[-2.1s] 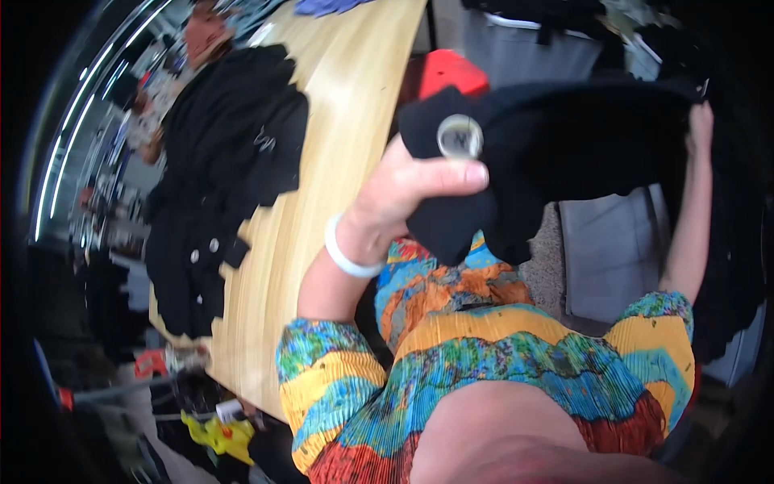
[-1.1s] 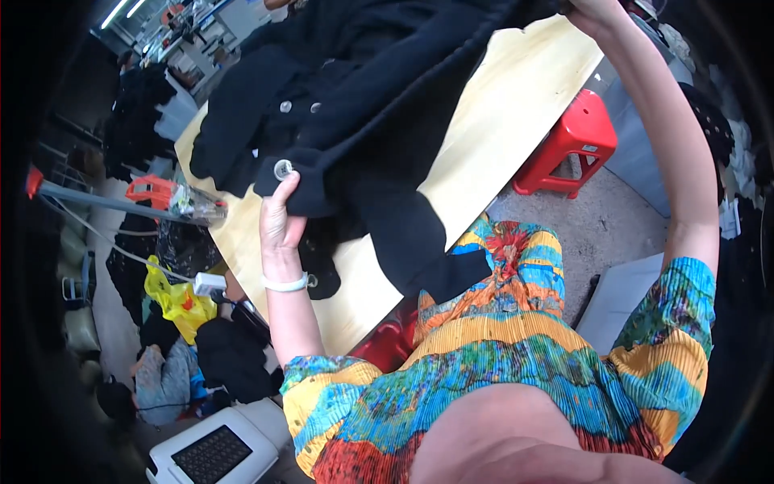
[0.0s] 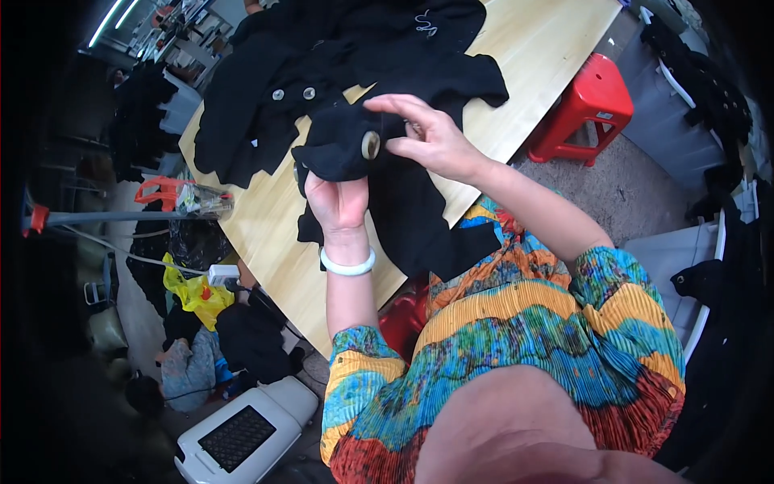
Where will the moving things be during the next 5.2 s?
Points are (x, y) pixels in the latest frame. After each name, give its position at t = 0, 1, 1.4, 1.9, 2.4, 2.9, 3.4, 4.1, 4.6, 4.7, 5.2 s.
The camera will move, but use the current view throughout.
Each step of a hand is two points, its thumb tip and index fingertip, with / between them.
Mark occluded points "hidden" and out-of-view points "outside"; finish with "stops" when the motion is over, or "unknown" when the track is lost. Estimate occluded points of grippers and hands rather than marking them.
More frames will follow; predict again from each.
black cardigan with large buttons: (405, 163) (432, 152) (432, 151) (429, 150) (432, 146) (430, 152) (437, 140) (428, 152) (437, 132) (430, 142) (423, 166)
small metal thread snips: hidden (430, 82) (424, 81) (433, 80) (440, 75) (435, 106) (460, 72) (454, 74) (476, 29) (456, 35) (441, 106)
left hand: (322, 150)/(327, 118) (399, 131)/(378, 106) (399, 120)/(393, 102) (378, 118)/(379, 121) (388, 103)/(393, 106) (403, 96)/(405, 100) (356, 107)/(365, 107) (380, 141)/(395, 105) (394, 196)/(408, 149) (402, 209)/(410, 157) (398, 190)/(399, 157)
right hand: (392, 141)/(374, 104) (420, 105)/(409, 104) (419, 108)/(407, 107) (426, 109)/(414, 103) (437, 84)/(435, 80) (442, 115)/(451, 98) (450, 89)/(440, 65) (458, 103)/(432, 75) (464, 40)/(452, 25) (442, 54)/(429, 42) (432, 130)/(419, 106)

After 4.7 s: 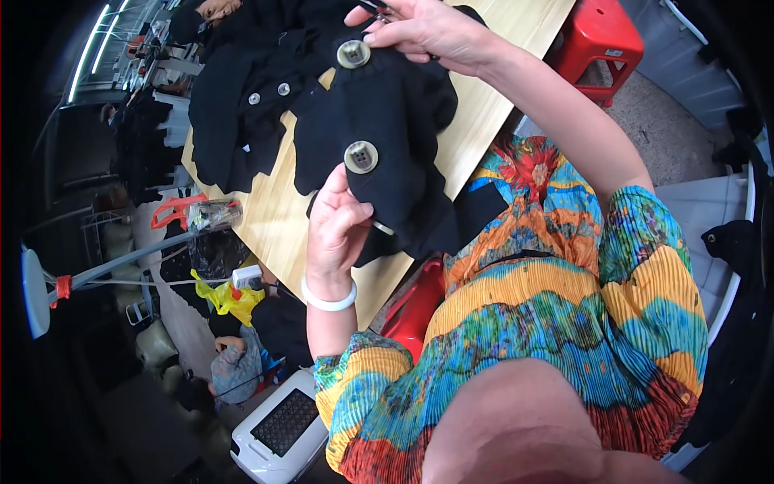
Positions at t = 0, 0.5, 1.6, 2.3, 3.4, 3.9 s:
black cardigan with large buttons: (387, 131) (385, 156) (385, 172) (374, 99) (385, 169) (368, 177)
small metal thread snips: (382, 10) (389, 90) (354, 132) (354, 148) (383, 137) (383, 124)
left hand: (365, 210)/(365, 153) (361, 189)/(358, 154) (359, 161)/(340, 138) (364, 158)/(363, 152) (330, 149)/(333, 146) (319, 175)/(316, 172)
right hand: (369, 36)/(357, 26) (385, 118)/(366, 96) (350, 151)/(357, 135) (347, 160)/(361, 144) (379, 157)/(366, 125) (377, 143)/(364, 124)

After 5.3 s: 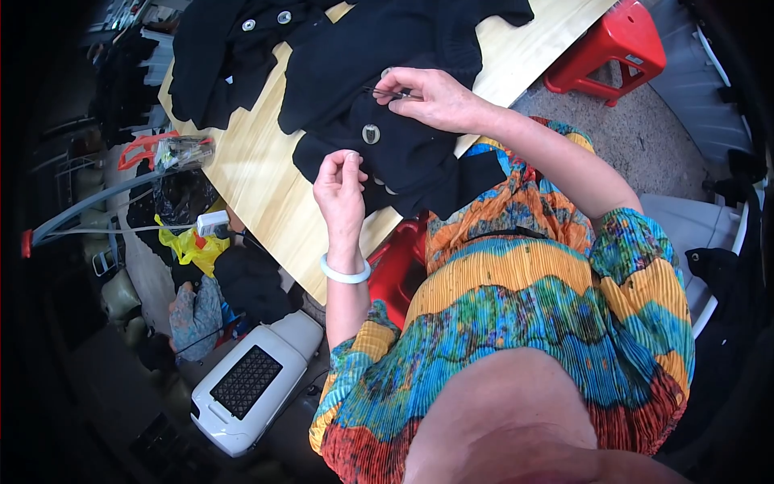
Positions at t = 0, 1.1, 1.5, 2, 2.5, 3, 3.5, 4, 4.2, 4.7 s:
black cardigan with large buttons: (381, 119) (389, 97) (402, 95) (394, 49) (419, 19) (398, 67) (407, 65) (399, 75) (397, 73) (399, 68)
small metal thread snips: (397, 94) (401, 113) (368, 140) (376, 126) (419, 77) (453, 1) outside (447, 36) (440, 43) (390, 79)
left hand: (353, 153)/(357, 154) (326, 153)/(331, 149) (329, 138)/(335, 133) (358, 137)/(359, 142) (325, 104)/(333, 107) (317, 105)/(309, 88) (379, 107)/(371, 71) (386, 100)/(372, 110) (391, 97)/(377, 107) (354, 94)/(357, 104)
right hand: (394, 104)/(380, 94) (394, 128)/(397, 106) (384, 142)/(384, 153) (387, 122)/(387, 134) (399, 106)/(397, 56) (428, 29)/outside (410, 16)/outside (427, 52)/(434, 22) (424, 60)/(426, 30) (395, 87)/(399, 64)

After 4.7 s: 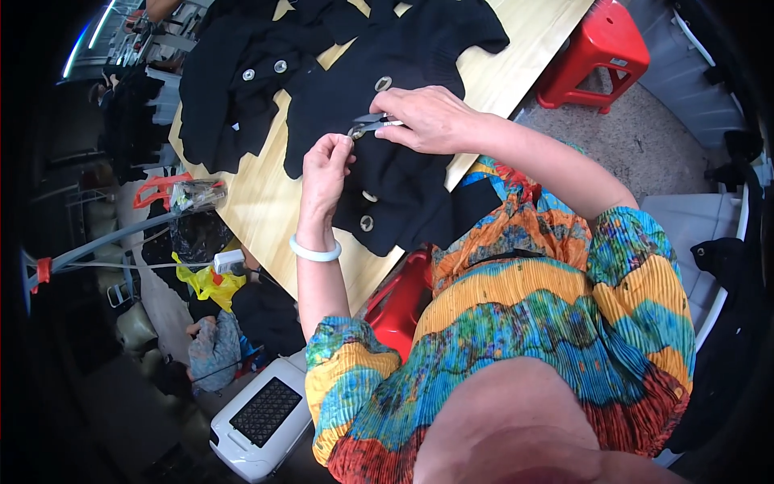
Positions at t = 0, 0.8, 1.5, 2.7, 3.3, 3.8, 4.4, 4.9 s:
small metal thread snips: (377, 121) (376, 144) (370, 130) (370, 108) (428, 11) outside hidden (400, 24)
left hand: (348, 137)/(352, 145) (356, 144)/(360, 147) (359, 145)/(365, 150) (309, 168)/(319, 163) (388, 104)/(400, 111) (388, 62)/(403, 65) (266, 15)/(221, 21) (386, 106)/(341, 88)
right hand: (383, 129)/(384, 106) (383, 146)/(386, 156) (381, 133)/(383, 139) (378, 113)/(380, 116) (422, 15)/(432, 12) outside unknown

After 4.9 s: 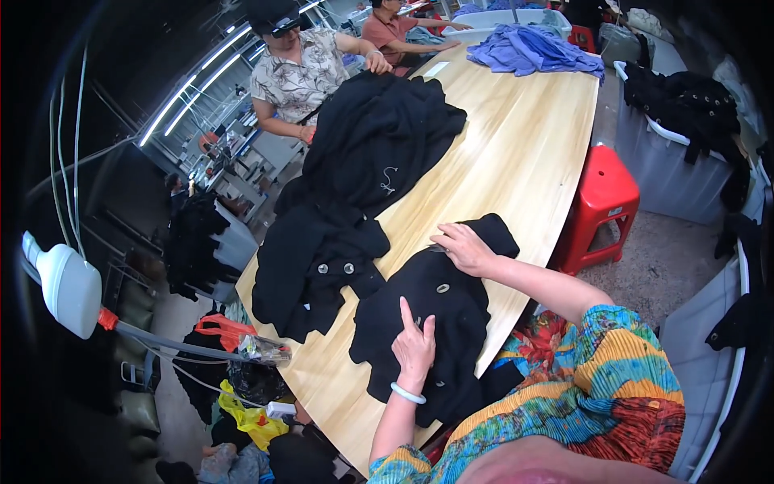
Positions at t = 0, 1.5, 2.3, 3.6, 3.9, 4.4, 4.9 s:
black cardigan with large buttons: (429, 305) (429, 305) (429, 305) (433, 338) (436, 339) (443, 334) (439, 330)
small metal thread snips: (439, 247) (452, 254) (461, 243) (439, 274) (433, 283) (456, 258) (450, 290)
left hand: (431, 315)/(398, 300) (423, 322)/(414, 312) (405, 318)/(403, 309) (415, 349)/(410, 322) (426, 339)/(420, 315) (408, 334)/(425, 329) (432, 364)/(432, 339)
right hand: (448, 250)/(435, 236) (462, 259)/(456, 248) (463, 247)/(457, 238) (436, 288)/(430, 280) (429, 295)/(422, 288) (439, 272)/(432, 263) (438, 256)/(432, 248)

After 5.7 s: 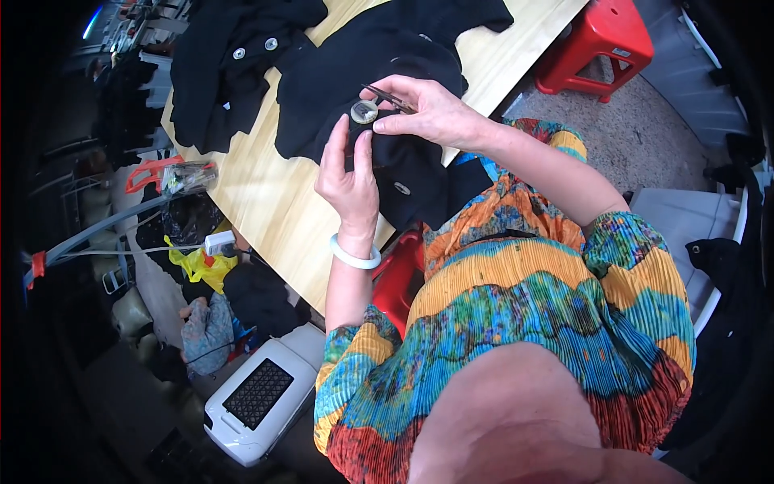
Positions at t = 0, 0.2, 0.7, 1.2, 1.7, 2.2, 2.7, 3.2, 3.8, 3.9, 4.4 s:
small metal thread snips: (389, 99) (388, 98) (392, 95) (397, 83) (387, 93) (389, 90) (377, 130) (382, 124) (426, 94) (428, 92) (393, 93)
left hand: (364, 134)/(349, 117) (357, 132)/(349, 117) (337, 123)/(344, 123) (385, 136)/(358, 124) (367, 128)/(358, 118) (351, 127)/(349, 127) (342, 122)/(349, 119) (356, 126)/(361, 126) (352, 127)/(343, 117) (356, 128)/(345, 113) (362, 137)/(352, 114)
right hand: (378, 127)/(365, 95) (376, 127)/(364, 98) (381, 122)/(369, 93) (380, 112)/(376, 93) (373, 112)/(373, 104) (373, 108)/(371, 96) (397, 133)/(398, 146) (397, 124)/(399, 142) (410, 123)/(404, 91) (409, 118)/(398, 81) (390, 110)/(391, 104)

